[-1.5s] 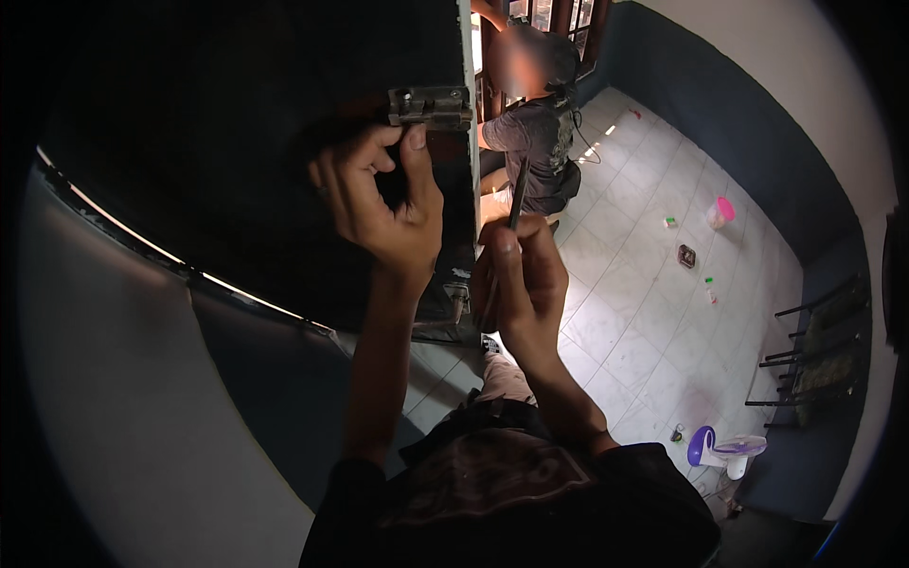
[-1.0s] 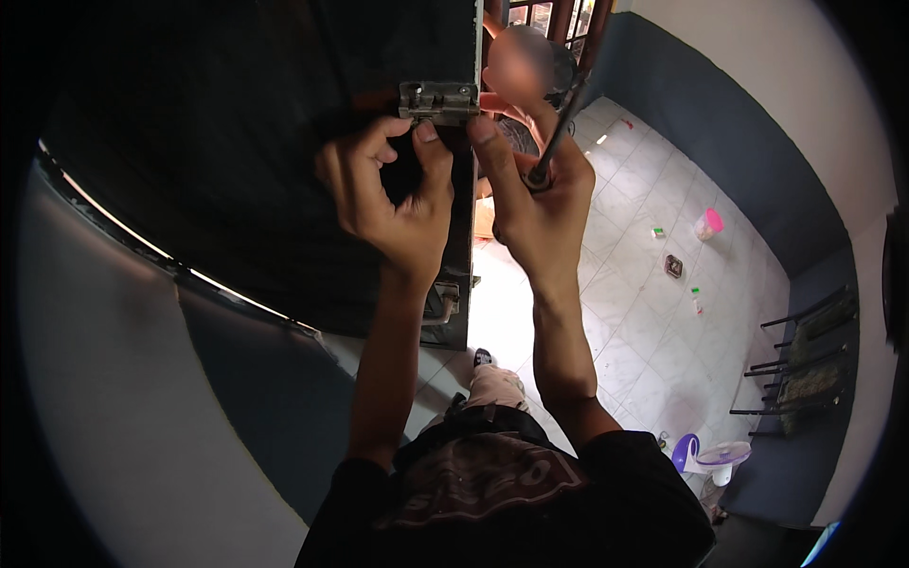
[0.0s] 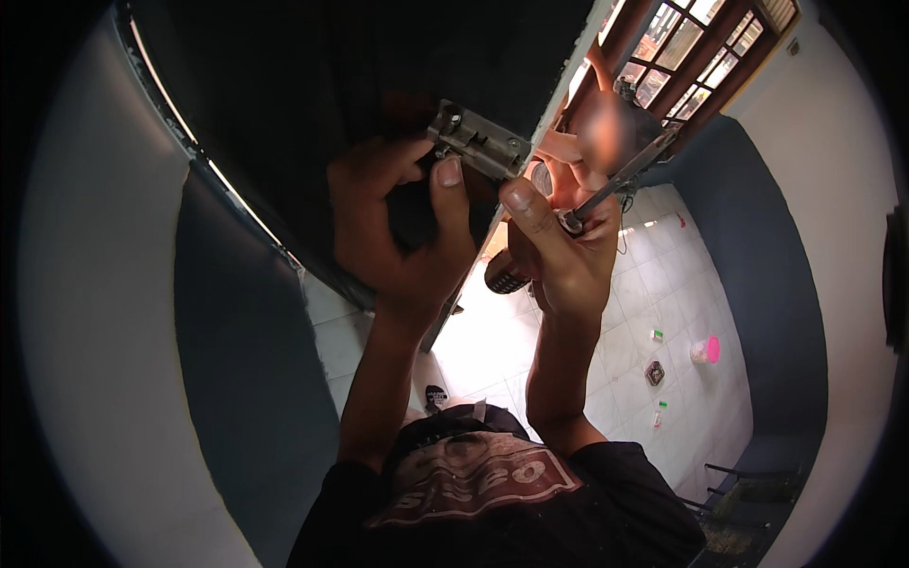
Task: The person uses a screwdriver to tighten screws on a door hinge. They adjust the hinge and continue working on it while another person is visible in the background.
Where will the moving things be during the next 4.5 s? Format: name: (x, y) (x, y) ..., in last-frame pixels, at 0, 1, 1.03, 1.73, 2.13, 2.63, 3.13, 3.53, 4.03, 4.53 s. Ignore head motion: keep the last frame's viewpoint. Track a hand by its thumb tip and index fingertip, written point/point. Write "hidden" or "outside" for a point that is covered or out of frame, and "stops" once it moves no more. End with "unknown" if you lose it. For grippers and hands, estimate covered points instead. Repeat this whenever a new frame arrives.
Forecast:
red and white handled screwdriver: (571, 223) (567, 230) (568, 229) (556, 368) (497, 414) (495, 457) (435, 421) (462, 374) stops
small metal screw: (436, 145) (429, 173) (423, 178) hidden hidden hidden hidden hidden hidden hidden
left hand: (454, 160)/(431, 156) (428, 175)/(422, 185) (418, 179)/(415, 187) (478, 348)/(489, 331) (427, 323)/(466, 342) (410, 291)/(458, 312) (436, 294)/(468, 287) (489, 264)/(540, 276) (501, 238)/(547, 272) (519, 221)/(547, 262)
right hand: (504, 190)/(528, 137) (505, 195)/(526, 140) (507, 197)/(526, 141) (487, 339)/(490, 311) (454, 367)/(463, 350) (460, 434)/(484, 414) (423, 421)/(442, 403) (434, 402)/(492, 353) (433, 401)/(489, 345) (415, 406)/(503, 344)

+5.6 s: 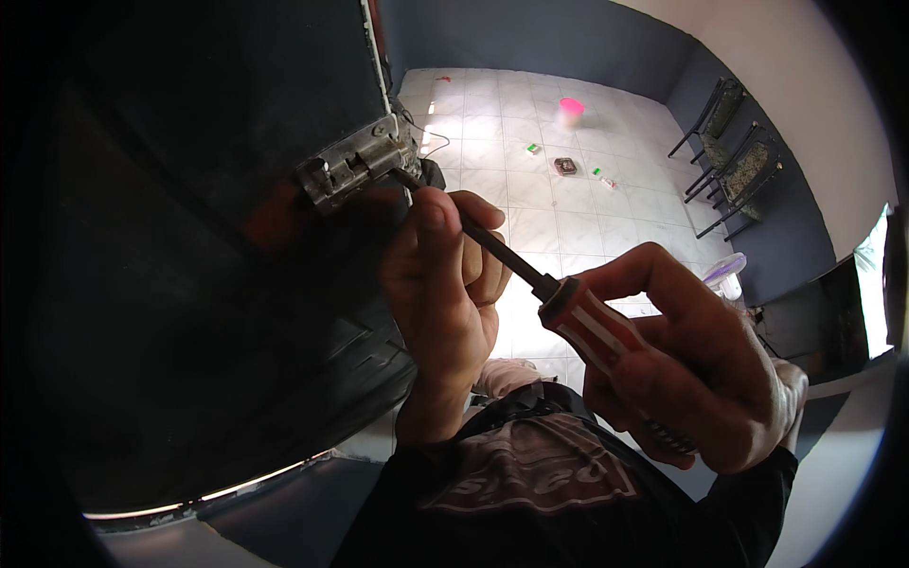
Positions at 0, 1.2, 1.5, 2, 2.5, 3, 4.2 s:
red and white handled screwdriver: (564, 305) (498, 178) (479, 204) (490, 224) (454, 205) (345, 187) (245, 222)
black door with metal slide bolt: (227, 284) (188, 256) (205, 296) (201, 278) (173, 267) (155, 249) (98, 222)
left hand: (424, 205)/(492, 225) (433, 211)/(418, 202) (370, 225)/(363, 232) (356, 197)/(332, 205) (293, 186)/(283, 190) (275, 188)/(274, 191) (207, 150)/(201, 165)
right hand: (631, 355)/(575, 295) (509, 199)/(496, 199) (486, 216)/(477, 220) (496, 234)/(491, 237) (458, 214)/(455, 217) (333, 201)/(340, 202) (235, 227)/(246, 226)

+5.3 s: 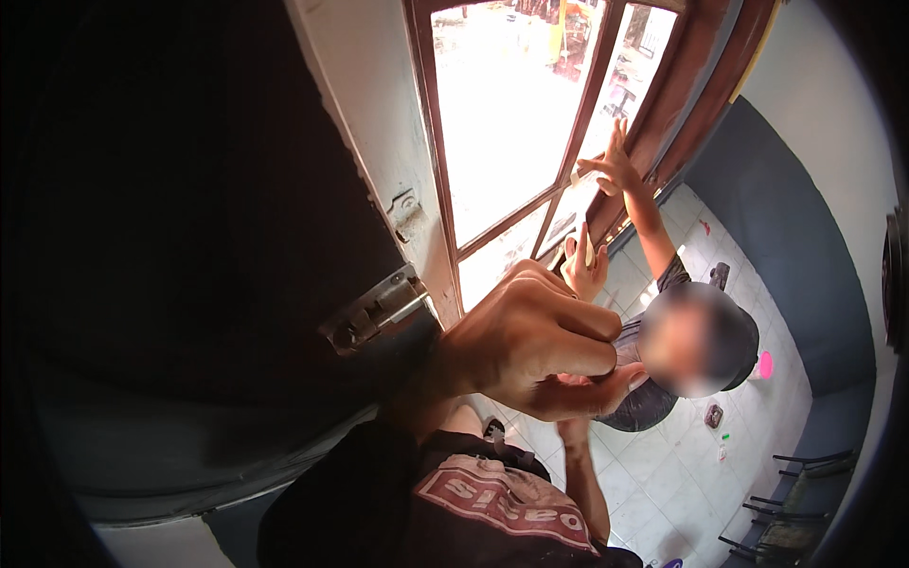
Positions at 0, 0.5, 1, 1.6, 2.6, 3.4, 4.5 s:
red and white handled screwdriver: hidden (552, 410) (543, 350) (523, 324) (541, 426) outside (505, 546)
left hand: (633, 370)/(560, 369) (625, 249)/(606, 258) (642, 145)/(651, 179) (568, 87)/(615, 159) (353, 319)/(455, 298) unknown
right hand: (555, 384)/(563, 365) (545, 444)/(575, 396) (538, 407)/(570, 339) (501, 392)/(556, 311) (534, 487)/(581, 405) unknown

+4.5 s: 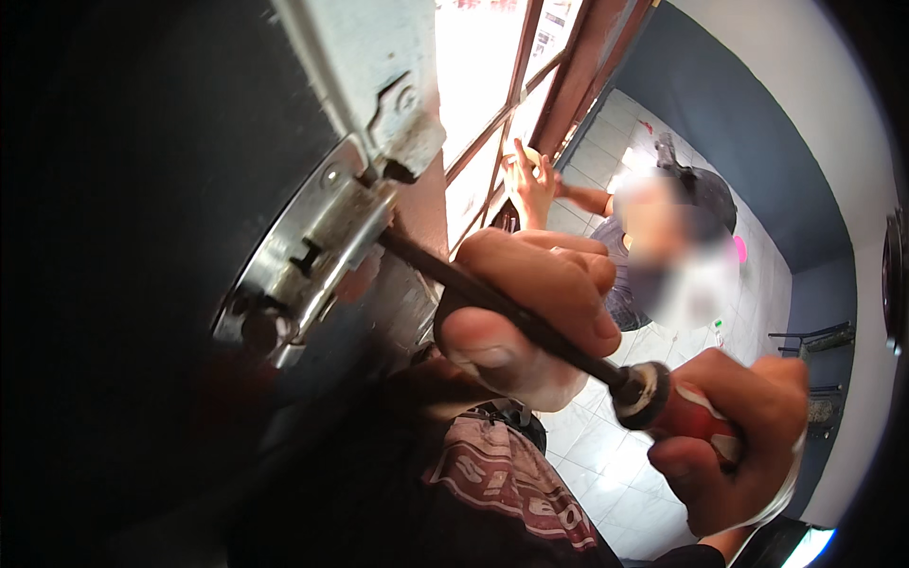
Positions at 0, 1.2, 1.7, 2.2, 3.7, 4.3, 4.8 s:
red and white handled screwdriver: (643, 396) (611, 261) (573, 311) (533, 321) (533, 255) (536, 282) (547, 268)
left hand: (405, 351)/(562, 322) (427, 182)/(533, 206) (382, 225)/(494, 237) (329, 286)/(446, 259) (342, 187)/(441, 186) (361, 187)/(453, 205) (379, 197)/(457, 184)
right hand: (613, 464)/(678, 403) (704, 239)/(633, 311) (560, 353)/(620, 301) (535, 341)/(568, 352) (566, 311)/(584, 261) (519, 354)/(592, 287) (589, 257)/(603, 319)

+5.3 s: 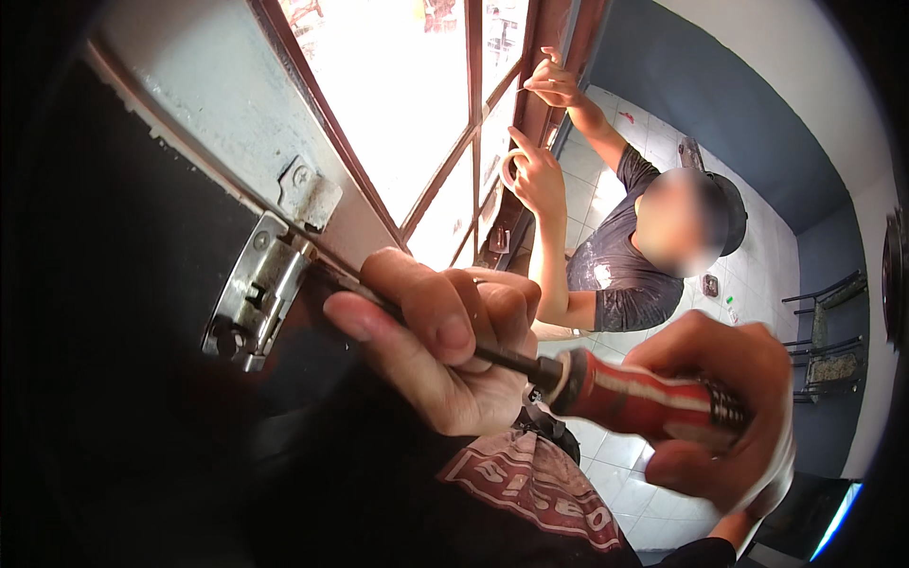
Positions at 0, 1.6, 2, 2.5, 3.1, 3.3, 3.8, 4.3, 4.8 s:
red and white handled screwdriver: (571, 382) (639, 554) (601, 546) (540, 503) (507, 391) (499, 356) (508, 313) (510, 336) (532, 358)
left hand: (304, 320)/(415, 318) outside outside (376, 508)/(452, 517) (299, 335)/(376, 346) (290, 311)/(370, 304) (310, 257)/(374, 255) (312, 270)/(372, 259) (297, 274)/(391, 259)
right hand: (626, 503)/(624, 392) outside/(678, 536) outside/(627, 536) (554, 547)/(603, 499) (527, 470)/(565, 386) (549, 422)/(548, 364) (558, 394)/(550, 344) (550, 415)/(564, 332) (565, 417)/(604, 330)

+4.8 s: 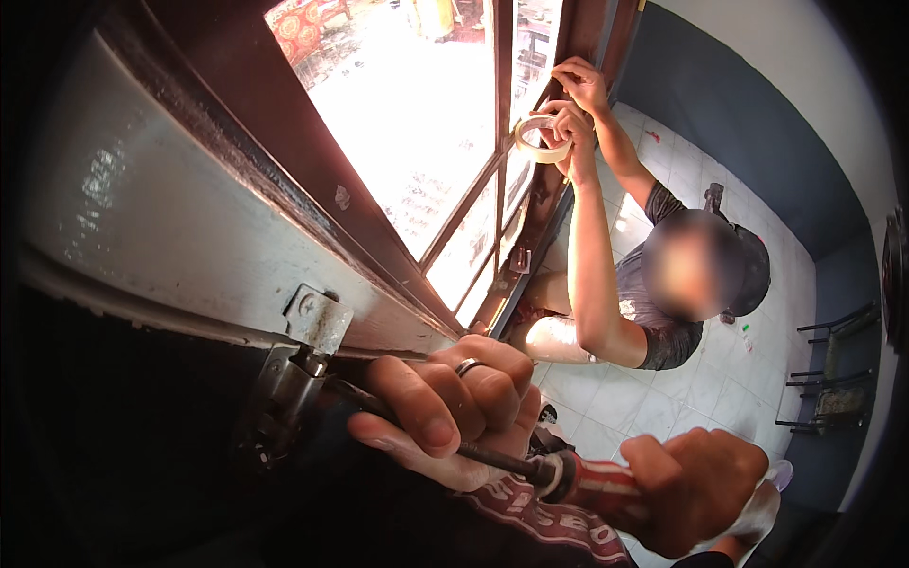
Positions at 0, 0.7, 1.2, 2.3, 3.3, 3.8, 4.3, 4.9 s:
red and white handled screwdriver: (560, 477) (535, 468) (526, 457) (568, 531) outside outside outside outside
left hand: (326, 426)/(430, 426) (309, 418)/(395, 420) (330, 406)/(410, 406) (424, 513)/(487, 504) outside outside outside outside
right hand: (581, 526)/(632, 464) (545, 543)/(569, 456) (546, 493)/(578, 431) outside/(646, 519) outside outside outside outside

